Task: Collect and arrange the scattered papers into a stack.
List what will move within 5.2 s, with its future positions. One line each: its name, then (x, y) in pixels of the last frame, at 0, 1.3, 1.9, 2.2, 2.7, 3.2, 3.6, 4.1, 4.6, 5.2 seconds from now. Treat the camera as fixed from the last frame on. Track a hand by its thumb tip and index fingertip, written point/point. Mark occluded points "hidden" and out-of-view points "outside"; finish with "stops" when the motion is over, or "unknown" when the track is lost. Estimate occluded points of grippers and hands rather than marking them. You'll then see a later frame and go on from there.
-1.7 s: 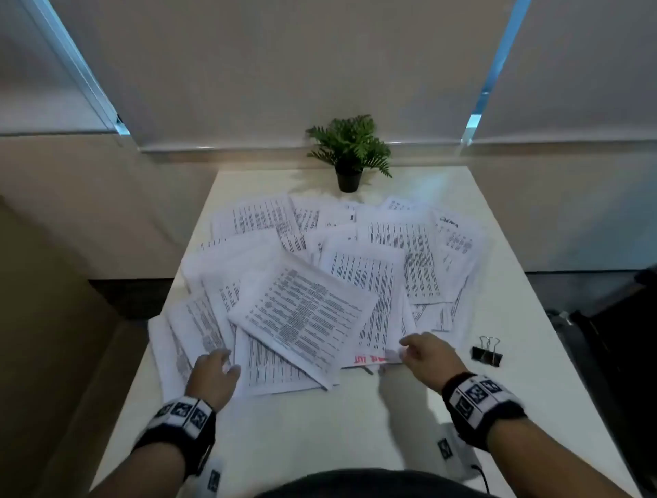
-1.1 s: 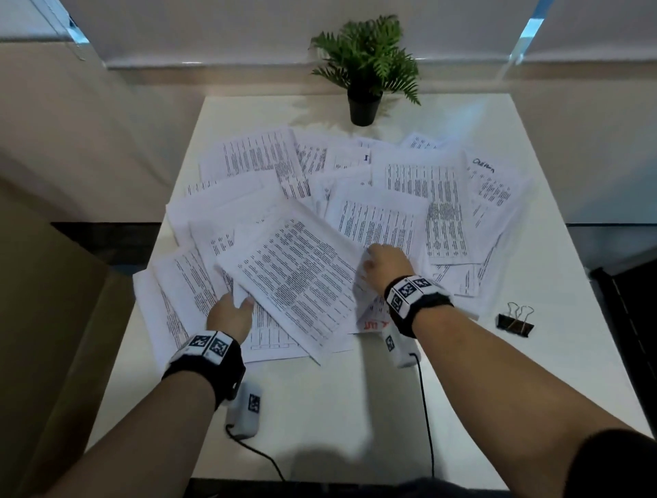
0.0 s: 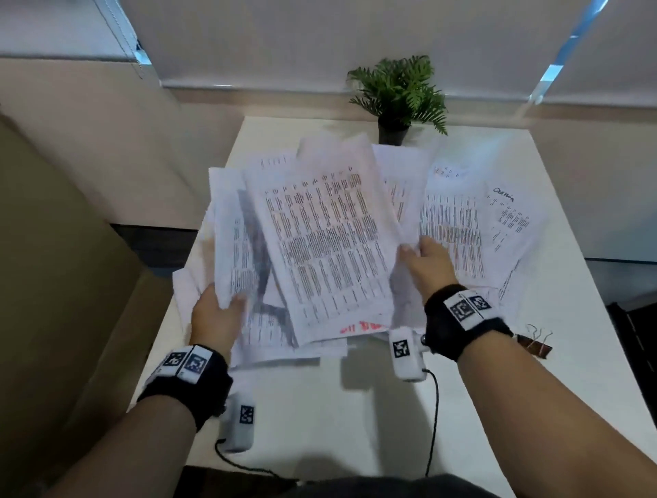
first bundle of printed papers: (320, 244) (323, 311) (325, 299) (297, 273) (329, 299) (328, 272) (307, 267) (293, 271) (295, 264) (287, 270)
left hand: (238, 290)/(235, 283) (235, 318)/(222, 321) (170, 280)/(179, 256) (249, 290)/(214, 247) (283, 313)/(257, 296) (266, 252)/(272, 250) (248, 265)/(234, 236) (215, 227)/(216, 231) (250, 277)/(228, 234) (237, 283)/(220, 252)
right hand: (399, 242)/(399, 247) (380, 319)/(384, 320) (391, 312)/(389, 302) (390, 305)/(383, 305) (383, 329)/(377, 304) (394, 243)/(408, 225) (373, 249)/(382, 215) (353, 220)/(347, 221) (359, 268)/(360, 232) (356, 285)/(351, 254)

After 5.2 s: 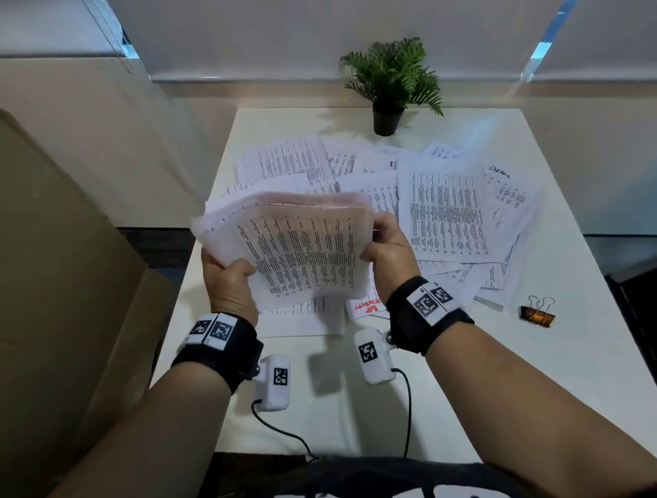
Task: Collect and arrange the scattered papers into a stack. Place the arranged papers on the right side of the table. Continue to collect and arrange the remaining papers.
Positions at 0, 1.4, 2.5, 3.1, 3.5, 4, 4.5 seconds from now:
first bundle of printed papers: (298, 252) (456, 352) (559, 357) (588, 352) stops
second bundle of printed papers: (447, 211) (447, 211) (447, 211) (447, 211) (433, 214) (408, 241) (377, 246)
left hand: (249, 268)/(230, 238) (422, 355)/(429, 325) (538, 362)/(533, 331) (399, 275)/(390, 265) (358, 256)/(349, 254) (345, 231)/(347, 246) (341, 248)/(331, 235)
right hand: (367, 261)/(360, 231) (519, 349)/(519, 343) (644, 351)/(631, 324) (488, 285)/(480, 257) (459, 266)/(437, 256) (448, 251)/(449, 239) (423, 268)/(426, 266)

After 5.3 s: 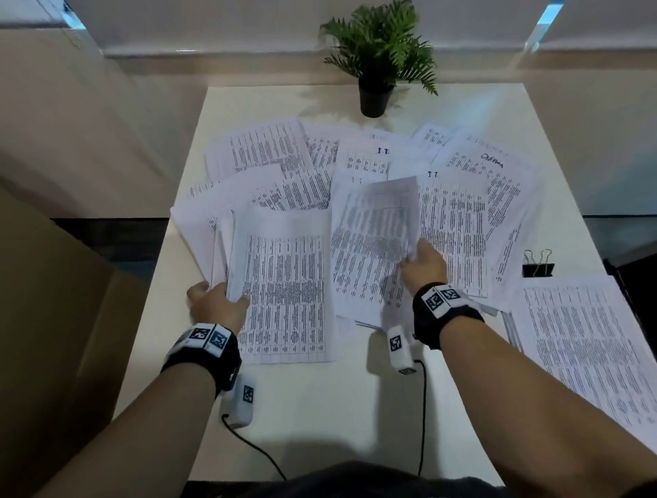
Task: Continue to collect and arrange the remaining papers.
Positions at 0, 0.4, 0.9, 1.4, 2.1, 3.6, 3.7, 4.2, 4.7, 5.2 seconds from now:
second bundle of printed papers: (328, 272) (323, 280) (328, 253) (315, 249) (350, 281) (351, 200) (355, 220) (347, 232) (344, 229) (337, 208)
left hand: (247, 297)/(237, 299) (238, 294)/(232, 299) (167, 245)/(139, 210) (274, 266)/(268, 258) (315, 300)/(297, 275) (298, 230)/(284, 196) (304, 235)/(293, 200) (305, 218)/(276, 174) (295, 230)/(286, 205) (302, 235)/(280, 205)
right hand: (412, 261)/(409, 255) (396, 283)/(398, 286) (405, 275)/(408, 275) (416, 290)/(405, 284) (406, 293)/(411, 263) (428, 218)/(440, 179) (428, 214)/(440, 175) (446, 166)/(453, 151) (416, 220)/(425, 189) (415, 226)/(418, 215)

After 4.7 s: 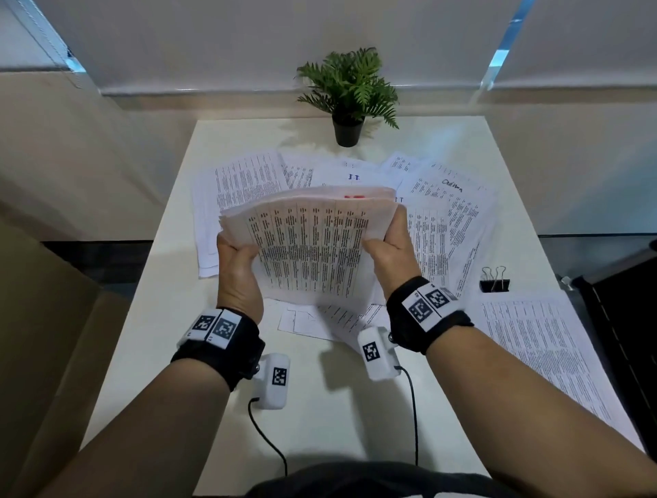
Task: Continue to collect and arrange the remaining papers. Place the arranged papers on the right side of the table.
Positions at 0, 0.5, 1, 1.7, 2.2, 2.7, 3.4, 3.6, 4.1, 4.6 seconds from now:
second bundle of printed papers: (311, 249) (305, 230) (330, 242) (517, 373) (509, 372) (547, 363) stops
paper bundle headed "I.T.": (426, 236) (426, 236) (426, 236) (426, 236) (426, 236) (426, 236) (363, 258) (349, 265) (338, 273) (316, 255)
left hand: (256, 250)/(249, 227) (264, 254)/(244, 228) (283, 262)/(285, 241) (489, 389)/(505, 386) (496, 395)/(491, 374) (378, 283)/(370, 270) (291, 292)/(280, 275) (272, 297)/(267, 281) (279, 308)/(262, 290) (237, 313)/(219, 303)
right hand: (363, 240)/(370, 212) (365, 245)/(366, 236) (400, 254)/(399, 252) (631, 394)/(608, 370) (617, 381)/(606, 355) (485, 299)/(476, 290) (404, 284)/(423, 249) (398, 273)/(423, 243) (399, 267)/(396, 272) (392, 212)/(385, 212)

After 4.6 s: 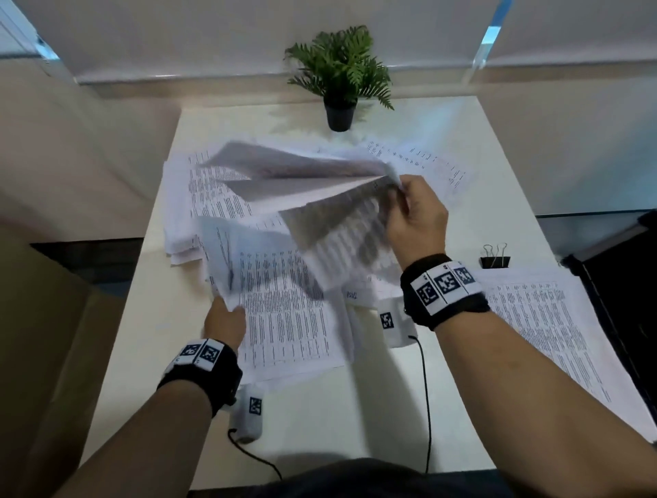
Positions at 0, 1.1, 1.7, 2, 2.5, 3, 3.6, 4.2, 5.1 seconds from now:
paper bundle headed "I.T.": (318, 241) (249, 251) (259, 251) (253, 250) (264, 243) (370, 280) (541, 358) (506, 351) (505, 274)
left hand: (238, 305)/(218, 296) (182, 277)/(174, 258) (209, 276)/(189, 237) (194, 262)/(175, 231) (222, 265)/(210, 248) (324, 267)/(312, 247) (507, 353)/(487, 335) (469, 350)/(473, 329) (459, 293)/(454, 273)
right hand: (396, 192)/(388, 192) (307, 287)/(317, 246) (319, 244)/(321, 198) (311, 235)/(307, 179) (316, 256)/(309, 243) (438, 262)/(440, 264) (625, 345)/(607, 330) (559, 353)/(557, 327) (569, 299)/(569, 285)

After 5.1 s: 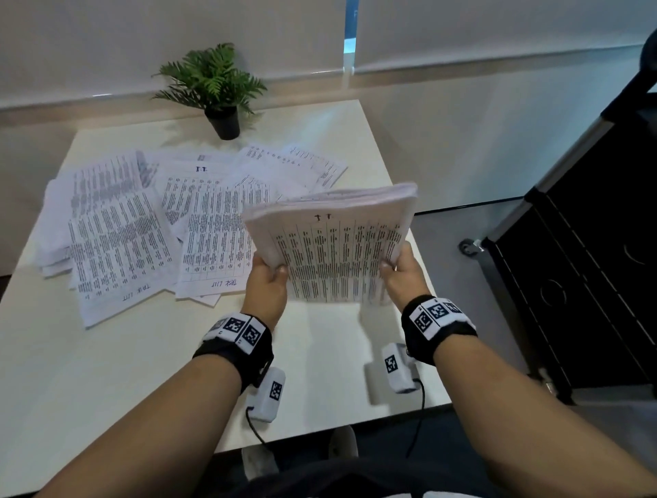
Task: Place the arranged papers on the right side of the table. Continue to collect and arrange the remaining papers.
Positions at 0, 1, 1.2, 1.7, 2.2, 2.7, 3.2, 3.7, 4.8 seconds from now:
paper bundle headed "I.T.": (331, 246) (362, 310) (375, 287) stops
paper bundle headed "Task List": (221, 238) (221, 238) (221, 238) (221, 238) (189, 247) (129, 217) (141, 227) (246, 216) (221, 245)
left hand: (284, 267)/(280, 250) (307, 290)/(295, 284) (232, 269)/(234, 263) (95, 277)/(71, 275) (52, 282)/(65, 264) (46, 228)/(54, 238) (83, 205)/(102, 178) (147, 233)/(140, 222) (175, 261)/(163, 239)
right hand: (383, 261)/(385, 249) (386, 280)/(391, 251) (324, 256)/(319, 259) (255, 253)/(279, 230) (237, 223)/(226, 225) (183, 231)/(177, 233) (171, 204)/(155, 195) (270, 227)/(288, 223) (259, 255)/(262, 229)

